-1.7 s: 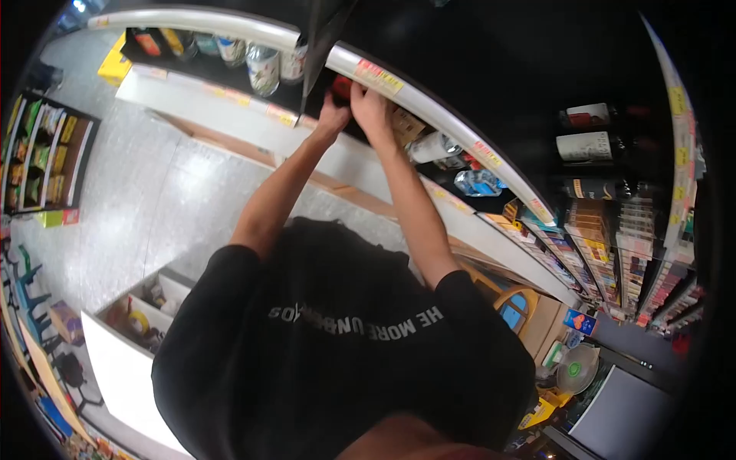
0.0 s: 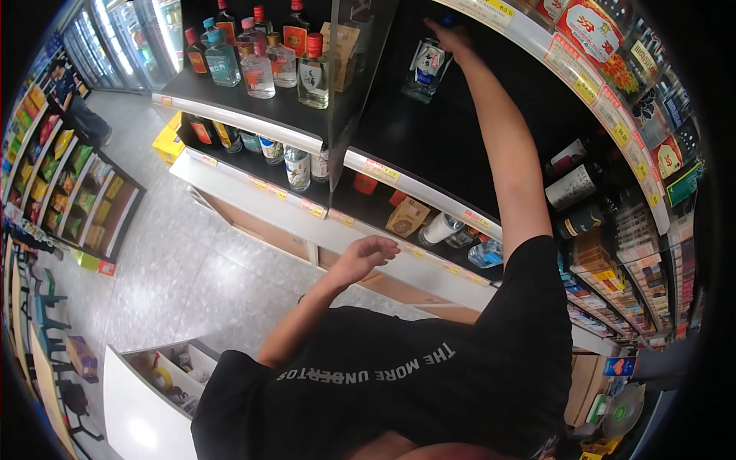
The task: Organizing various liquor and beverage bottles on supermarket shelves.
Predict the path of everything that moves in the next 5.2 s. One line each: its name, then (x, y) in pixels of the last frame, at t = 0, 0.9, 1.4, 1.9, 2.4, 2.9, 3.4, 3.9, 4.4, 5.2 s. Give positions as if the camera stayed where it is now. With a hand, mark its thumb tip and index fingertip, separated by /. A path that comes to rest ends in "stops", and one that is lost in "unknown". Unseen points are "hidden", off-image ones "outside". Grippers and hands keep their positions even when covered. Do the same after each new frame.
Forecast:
clear glass bottle with dark blue cap: (428, 66) (476, 114) (487, 215) (377, 254) (369, 217) (370, 204) (367, 195) stops
left hand: (386, 255)/(396, 245) (398, 255)/(408, 245) (410, 224)/(407, 179) (345, 259)/(344, 241) (344, 244)/(330, 227) (355, 235)/(340, 212) (368, 232)/(354, 203) (370, 231)/(356, 203) (370, 233)/(357, 205) (370, 288)/(369, 281)
right hand: (425, 24)/(443, 36) (513, 89)/(505, 89) (544, 250)/(536, 236) (398, 252)/(396, 254) (404, 184)/(403, 186) (398, 172)/(409, 168) (380, 170)/(390, 163) (377, 168)/(389, 162) (374, 177)/(386, 168) (371, 289)/(371, 282)

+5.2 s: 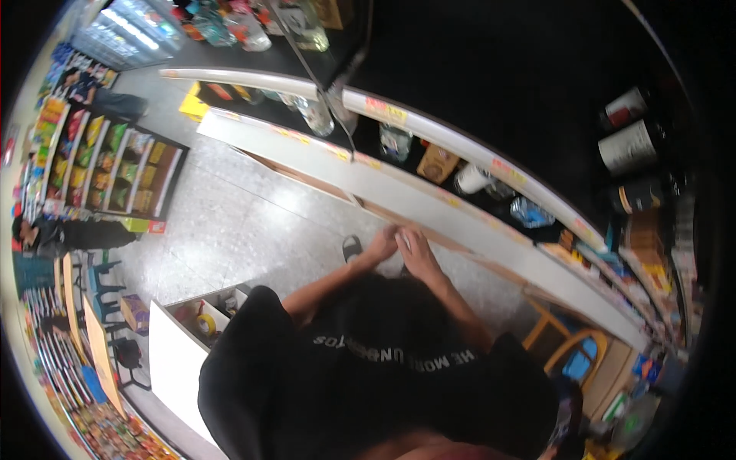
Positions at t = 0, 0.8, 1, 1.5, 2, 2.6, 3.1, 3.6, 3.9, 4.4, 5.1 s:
small pale liquor bottle with red cap: (301, 23) (301, 23) (301, 23) (301, 23) (301, 23) (301, 23) (307, 13) (329, 19) (333, 21) (339, 28) (308, 22)
left hand: (402, 236)/(403, 228) (364, 253)/(368, 243) (333, 256)/(336, 248) (316, 223)/(323, 220) (299, 154)/(307, 148) (251, 73)/(252, 52) (294, 49)/(291, 16) (322, 54)/(314, 18) (323, 56)/(315, 18) (315, 63)/(309, 23) (296, 70)/(291, 27)
right hand: (399, 239)/(401, 231) (377, 250)/(380, 239) (340, 264)/(342, 253) (317, 239)/(319, 229) (299, 171)/(298, 164) (260, 95)/(255, 83) (295, 20)/outside outside outside outside outside/(305, 6)

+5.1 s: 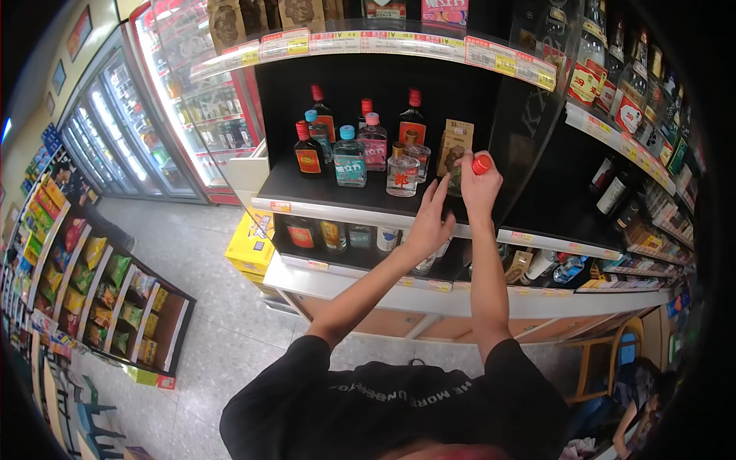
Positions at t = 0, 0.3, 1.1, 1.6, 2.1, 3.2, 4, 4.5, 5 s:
small pale liquor bottle with red cap: (469, 175) (471, 207) (561, 203) (527, 158) (568, 172) (571, 173) (578, 170) stops
left hand: (449, 214)/(442, 177) (452, 243)/(441, 200) (547, 244)/(545, 203) (530, 191)/(516, 164) (534, 240)/(539, 214) (469, 308)/(468, 286) (420, 275)/(417, 255) (392, 192)/(383, 170) (398, 190)/(384, 167)
right hand: (467, 151)/(465, 161) (475, 184)/(474, 194) (586, 189)/(580, 192) (529, 130)/(523, 141) (567, 149)/(564, 156) (571, 151)/(574, 148) (597, 222)/(600, 211) (441, 198)/(444, 175) (404, 175)/(418, 151)

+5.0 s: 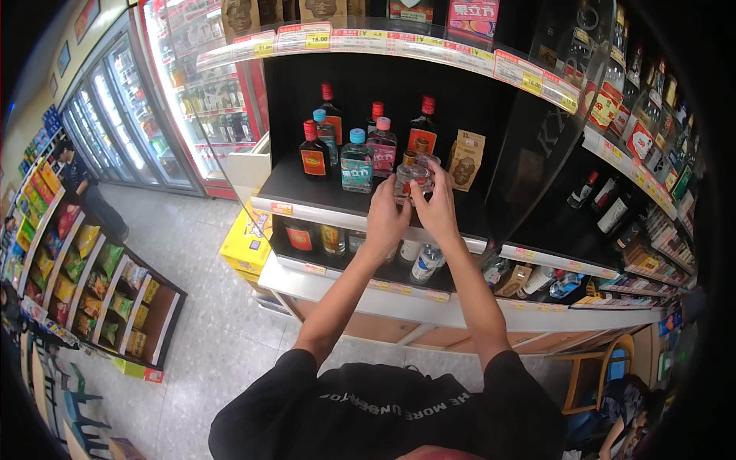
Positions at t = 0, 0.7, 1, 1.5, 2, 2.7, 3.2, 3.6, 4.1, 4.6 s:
small clear bottle with gold cap: (409, 182) (420, 180) (423, 182) (427, 184) (520, 247) (580, 214) stops
left hand: (407, 198)/(394, 175) (417, 200)/(406, 176) (422, 203)/(410, 182) (424, 209)/(415, 183) (499, 262)/(503, 237) (574, 227)/(570, 210) (568, 221)/(568, 201) (570, 222)/(569, 204) (567, 223)/(565, 205) (570, 232)/(566, 209)
right hand: (414, 184)/(430, 161) (412, 174)/(424, 169) (414, 174)/(424, 167) (427, 175)/(431, 167) (524, 246)/(527, 232) (584, 200)/(585, 200) (582, 192)/(582, 190) (582, 192)/(582, 189) (579, 192)/(580, 190) (581, 197)/(594, 193)

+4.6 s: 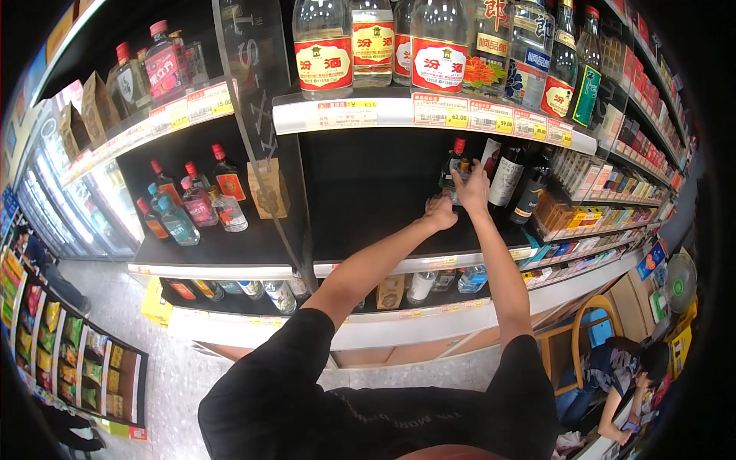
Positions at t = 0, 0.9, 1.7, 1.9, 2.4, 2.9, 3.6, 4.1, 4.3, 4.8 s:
small clear bottle with gold cap: (229, 212) (229, 212) (229, 212) (229, 212) (233, 212) (229, 219) (254, 287) (441, 212) (465, 202) (466, 200)
left hand: (454, 216)/(444, 192) (369, 328)/(367, 307) (242, 288)/(234, 269) (220, 248)/(211, 229) (240, 230)/(231, 207) (244, 233)/(234, 217) (272, 303)/(256, 286) (439, 236)/(430, 216) (459, 220)/(450, 204) (465, 219)/(454, 209)
right hand: (455, 172)/(475, 162) (373, 318)/(371, 305) (241, 277)/(235, 263) (228, 225)/(230, 204) (216, 203)/(235, 180) (217, 207)/(233, 198) (237, 297)/(240, 274) (439, 200)/(453, 188) (463, 190)/(476, 182) (465, 188)/(476, 180)

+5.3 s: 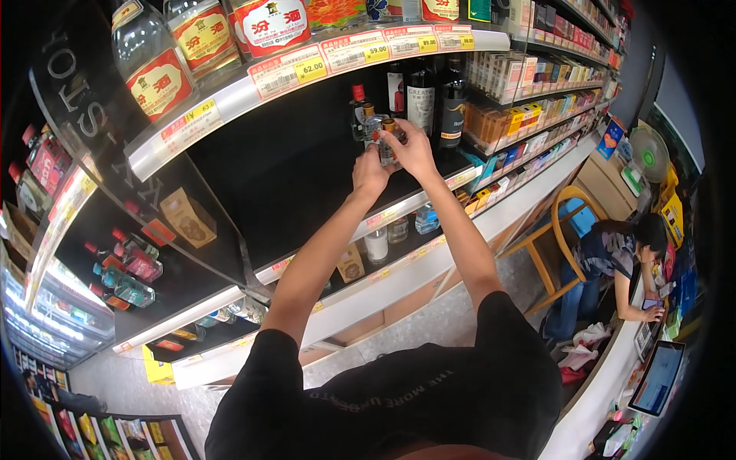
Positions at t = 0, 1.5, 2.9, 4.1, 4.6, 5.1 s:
teal-label bottle with light blue cap: (132, 291) (132, 291) (132, 280) (308, 266) (396, 151) (405, 150)
left hand: (397, 167)/(380, 153) (311, 330)/(306, 318) (154, 294)/(135, 280) (316, 270)/(296, 249) (397, 173)/(377, 153) (406, 171)/(387, 156)
right hand: (384, 135)/(393, 122) (299, 338)/(292, 339) (122, 290)/(124, 259) (305, 274)/(301, 253) (393, 137)/(394, 131) (398, 130)/(400, 124)

